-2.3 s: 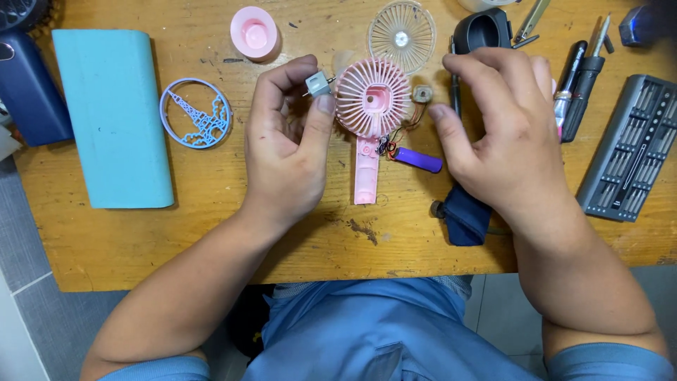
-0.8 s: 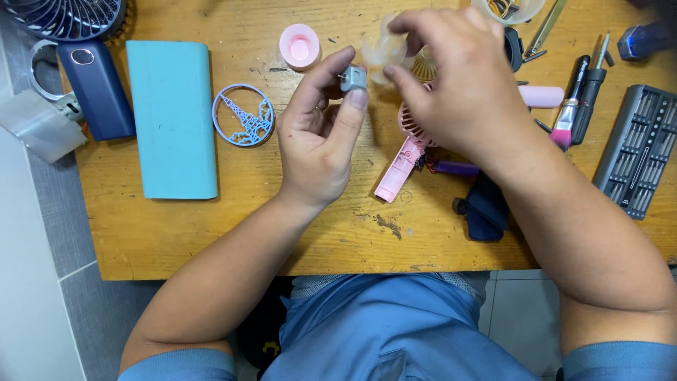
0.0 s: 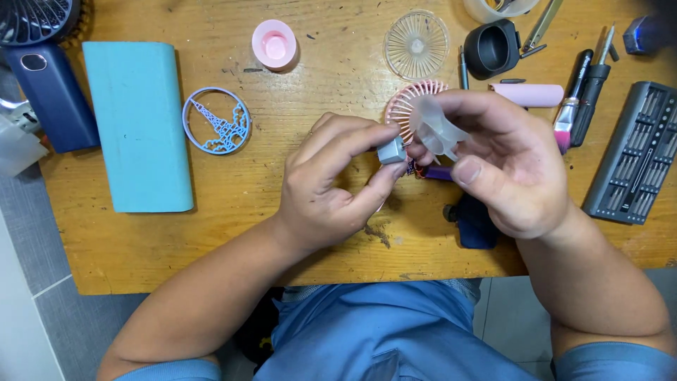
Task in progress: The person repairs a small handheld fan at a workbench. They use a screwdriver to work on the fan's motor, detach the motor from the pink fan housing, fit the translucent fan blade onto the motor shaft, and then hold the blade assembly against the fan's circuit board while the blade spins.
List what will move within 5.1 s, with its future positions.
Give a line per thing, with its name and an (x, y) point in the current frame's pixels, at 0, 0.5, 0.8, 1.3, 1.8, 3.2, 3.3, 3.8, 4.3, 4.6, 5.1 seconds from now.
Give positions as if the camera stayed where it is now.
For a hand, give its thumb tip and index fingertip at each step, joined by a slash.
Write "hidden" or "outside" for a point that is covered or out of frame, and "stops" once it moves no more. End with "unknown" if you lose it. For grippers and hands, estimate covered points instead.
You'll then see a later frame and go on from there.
small silver motor: (390, 151) (392, 159) (390, 158) (391, 155) (394, 152) (387, 141) (370, 123) (362, 103) (357, 112) (352, 111) (372, 119)
translucent fan blade: (436, 129) (409, 156) (406, 157) (408, 145) (410, 143) (388, 134) (375, 115) (357, 93) (354, 106) (341, 103) (362, 109)
grey motor end cap: (422, 99) (422, 99) (422, 99) (422, 99) (422, 99) (422, 99) (422, 99) (460, 121) (466, 123) (446, 135) (433, 133)
left hand: (399, 168)/(392, 129) (396, 177)/(388, 143) (396, 175)/(381, 144) (400, 172)/(382, 142) (402, 172)/(383, 141) (386, 165)/(385, 119) (376, 148)/(368, 103) (339, 116)/(351, 78) (329, 100)/(354, 89) (305, 89)/(381, 96) (332, 106)/(388, 98)
right hand: (459, 167)/(435, 102) (407, 203)/(419, 135) (408, 202)/(419, 136) (427, 193)/(418, 129) (427, 189)/(419, 128) (426, 183)/(444, 114) (503, 103)/(498, 74) (458, 139)/(458, 98) (465, 140)/(459, 102) (440, 160)/(427, 125) (421, 164)/(436, 108)

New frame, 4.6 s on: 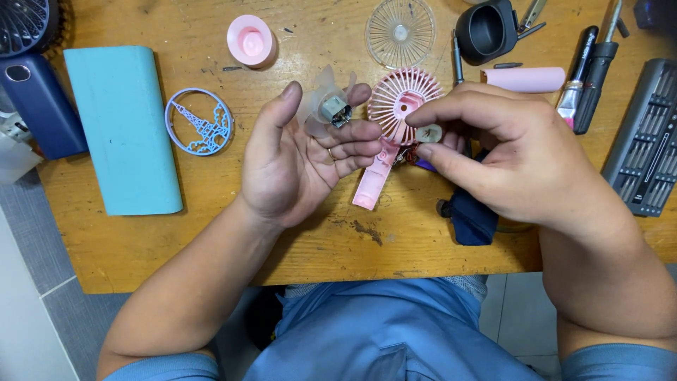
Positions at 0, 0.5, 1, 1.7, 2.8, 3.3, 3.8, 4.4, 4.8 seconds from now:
small silver motor: (335, 110) (355, 117) (375, 125) (386, 136) (386, 136) (385, 141) (390, 143) (395, 147) (397, 149)
translucent fan blade: (324, 103) (345, 108) (363, 114) (374, 123) (372, 128) (373, 131) (377, 132) (381, 138) (381, 142)
grey motor end cap: (428, 133) (417, 132) (410, 133) (403, 147) (399, 149) (397, 153) (402, 151) (408, 152) (410, 154)
left hand: (286, 90)/(365, 93) (311, 107)/(373, 94) (331, 128)/(381, 107) (350, 154)/(382, 115) (344, 148)/(388, 123) (357, 160)/(381, 124) (371, 173)/(379, 123) (378, 179)/(380, 124) (382, 188)/(380, 124)
right hand: (429, 157)/(414, 121) (409, 162)/(422, 102) (397, 157)/(413, 111) (383, 158)/(408, 127) (379, 156)/(401, 125) (380, 159)/(408, 139) (382, 161)/(408, 138) (386, 169)/(416, 141) (393, 172)/(418, 141)

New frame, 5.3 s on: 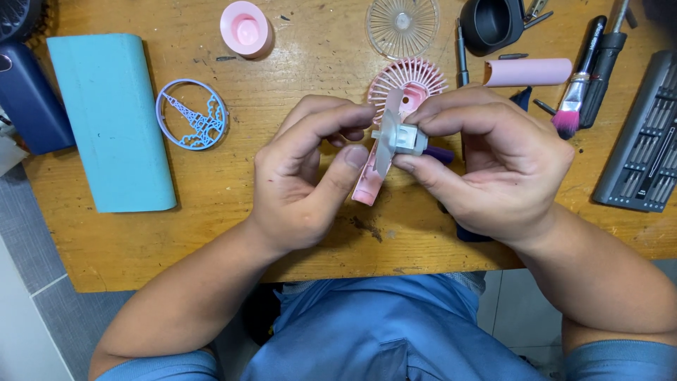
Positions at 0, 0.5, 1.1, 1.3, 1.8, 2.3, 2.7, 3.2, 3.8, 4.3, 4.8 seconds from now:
small silver motor: (405, 138) (409, 129) (413, 117) (409, 121) (407, 125) (407, 124) (403, 126) (405, 128) (399, 149) (390, 151) (382, 147)
translucent fan blade: (387, 133) (390, 129) (394, 115) (390, 118) (388, 122) (387, 121) (384, 123) (385, 125) (380, 149) (370, 154) (361, 150)
grey motor end cap: (420, 142) (424, 132) (429, 119) (426, 122) (422, 127) (423, 126) (419, 128) (421, 130) (414, 151) (411, 156) (423, 150)
pink fan housing: (408, 90) (408, 90) (397, 100) (403, 92) (405, 91) (404, 92) (404, 91) (405, 92) (408, 99) stops
left hand: (359, 153)/(369, 112) (361, 153)/(378, 118) (388, 167)/(379, 149) (386, 167)/(379, 146) (377, 168)/(374, 159) (376, 164)/(376, 152) (376, 168)/(372, 154) (374, 167)/(374, 150) (386, 205)/(364, 100) (380, 195)/(379, 118) (370, 194)/(369, 112)
right hand: (403, 163)/(430, 127) (408, 162)/(435, 124) (412, 148)/(442, 105) (409, 151)/(437, 112) (406, 157)/(434, 118) (406, 155)/(434, 116) (403, 156)/(430, 120) (402, 156)/(431, 122) (400, 173)/(420, 139) (390, 178)/(418, 145) (402, 171)/(438, 137)

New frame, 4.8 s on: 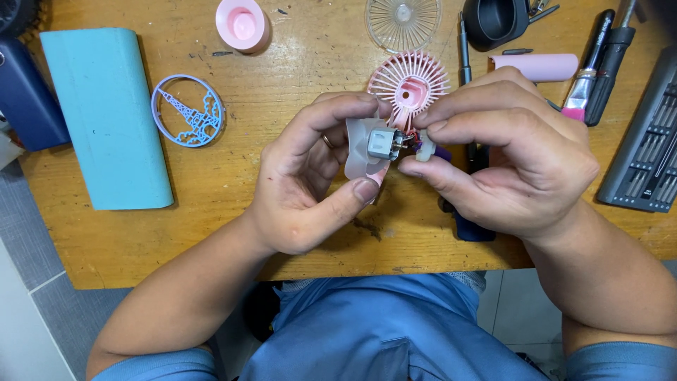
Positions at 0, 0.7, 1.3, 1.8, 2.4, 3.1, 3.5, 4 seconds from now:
small silver motor: (382, 143) (391, 149) (390, 146) (391, 146) (393, 148) (395, 151) (398, 148) (414, 143)
translucent fan blade: (361, 146) (370, 152) (370, 150) (370, 151) (372, 151) (375, 155) (379, 153) (393, 147)
grey motor end cap: (424, 146) (412, 155) (414, 153) (414, 153) (409, 154) (412, 156) (414, 151) (430, 141)
left hand: (370, 191)/(368, 107) (380, 194)/(383, 117) (381, 190)/(382, 114) (380, 190)/(383, 114) (383, 192)/(387, 114) (384, 195)/(389, 119) (393, 196)/(385, 117) (382, 192)/(379, 100)
right hand: (403, 167)/(439, 133) (390, 175)/(418, 141) (393, 173)/(424, 138) (392, 170)/(422, 136) (388, 172)/(415, 138) (391, 175)/(417, 138) (397, 172)/(422, 135) (418, 174)/(438, 128)

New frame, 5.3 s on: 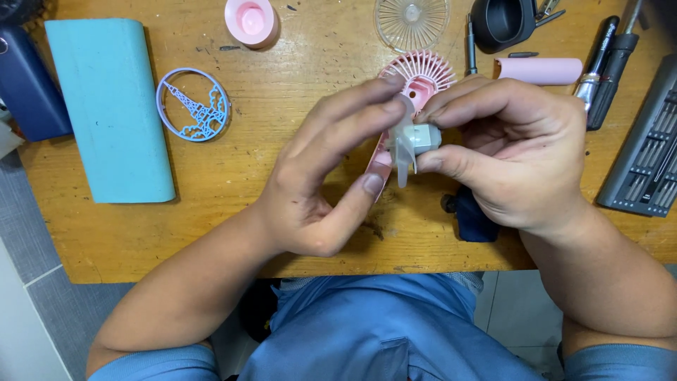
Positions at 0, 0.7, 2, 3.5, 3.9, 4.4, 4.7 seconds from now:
small silver motor: (420, 138) (408, 145) (420, 128) (415, 129) (413, 131) (413, 131) (405, 128)
translucent fan blade: (402, 143) (393, 157) (401, 134) (396, 131) (393, 133) (394, 132) (387, 128)
grey motor end cap: (435, 137) (423, 144) (435, 127) (430, 128) (428, 130) (428, 131) (421, 127)
left hand: (381, 169)/(395, 112) (397, 183)/(403, 115) (386, 154)/(339, 53) (380, 150)/(373, 69) (379, 150)/(370, 68) (382, 155)/(386, 79) (361, 165)/(362, 57)
right hand: (426, 169)/(444, 127) (415, 178)/(430, 132) (432, 153)/(445, 113) (427, 153)/(438, 115) (426, 156)/(437, 119) (427, 157)/(437, 119) (419, 150)/(426, 114)

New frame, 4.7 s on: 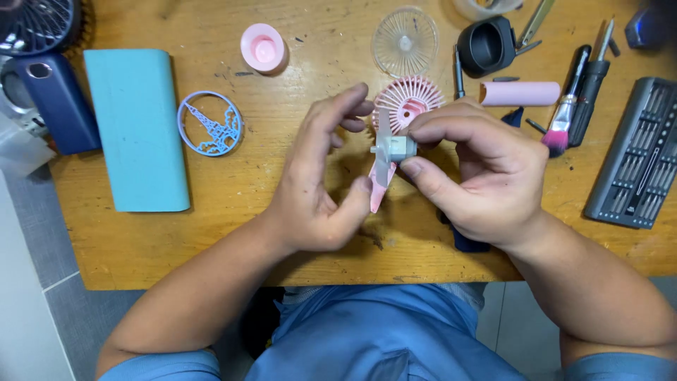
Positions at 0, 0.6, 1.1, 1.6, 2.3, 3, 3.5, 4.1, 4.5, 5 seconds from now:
small silver motor: (397, 148) (387, 157) (368, 142) (375, 151) (375, 153) (363, 139) (372, 139) (380, 143) stops
translucent fan blade: (381, 148) (372, 162) (350, 147) (368, 141) (373, 141) (360, 129) (355, 140) (366, 143) stops
grey motor end cap: (410, 147) (400, 155) (421, 134) (433, 126) (420, 142) (422, 142) (401, 147) stops
left hand: (357, 181)/(357, 88) (383, 182)/(386, 147) (368, 167)/(366, 125) (377, 174)/(368, 135) (381, 176)/(374, 136) (371, 162)/(371, 128) (381, 161)/(368, 98) (378, 166)/(381, 104) stops
right hand: (409, 168)/(414, 136) (401, 174)/(403, 145) (420, 153)/(429, 119) (436, 135)/(429, 112) (440, 155)/(424, 128) (445, 152)/(427, 125) (395, 166)/(418, 132) (392, 163)/(414, 134) (389, 162)/(416, 134) (388, 157)/(415, 132)

